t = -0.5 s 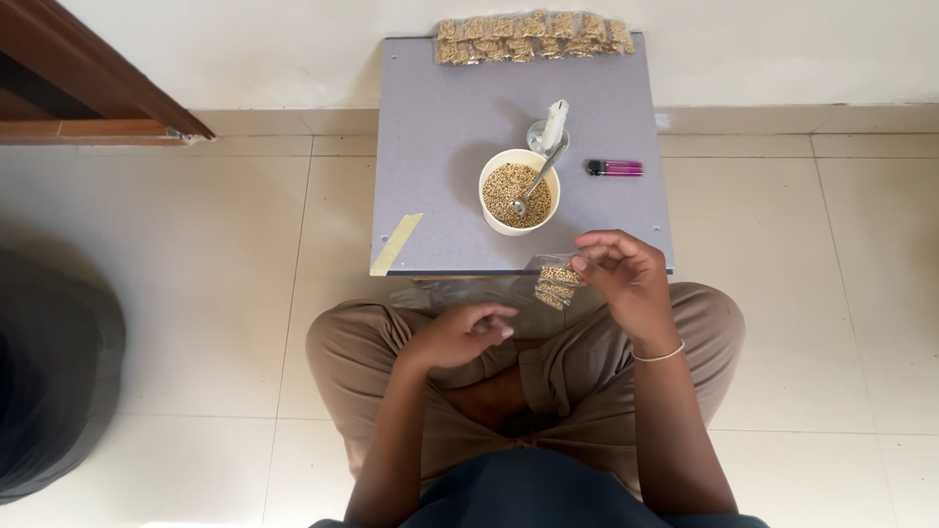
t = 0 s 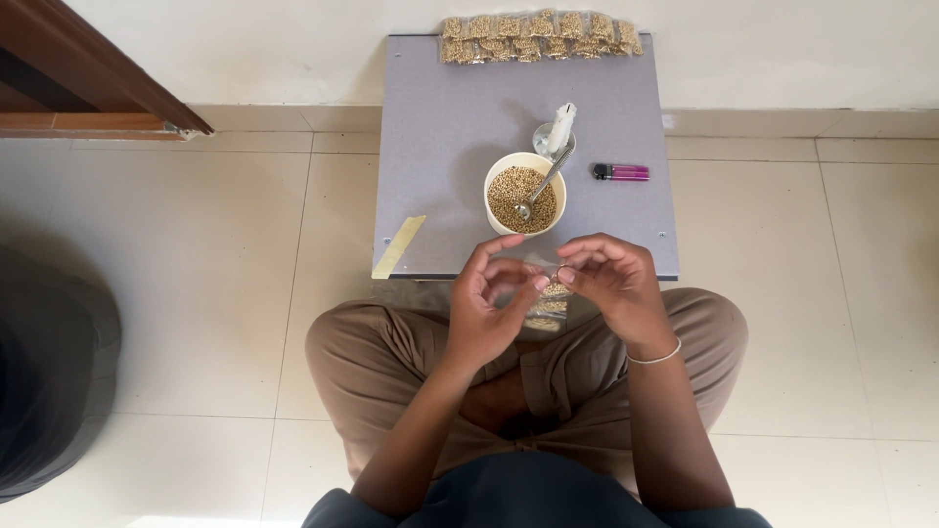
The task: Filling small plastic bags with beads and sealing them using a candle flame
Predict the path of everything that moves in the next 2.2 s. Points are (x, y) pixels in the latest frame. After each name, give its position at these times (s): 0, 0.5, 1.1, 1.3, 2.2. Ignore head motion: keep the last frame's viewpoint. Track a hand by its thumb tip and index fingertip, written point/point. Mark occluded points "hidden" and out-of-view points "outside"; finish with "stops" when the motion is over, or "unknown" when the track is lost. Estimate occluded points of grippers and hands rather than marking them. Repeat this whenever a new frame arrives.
left hand: (546, 283)/(523, 236) (538, 268)/(532, 234) (537, 273)/(540, 253) (535, 275)/(544, 265) (546, 302)/(544, 304)
right hand: (559, 275)/(561, 252) (567, 270)/(569, 256) (560, 276)/(562, 260) (561, 276)/(562, 269) (576, 293)/(577, 288)

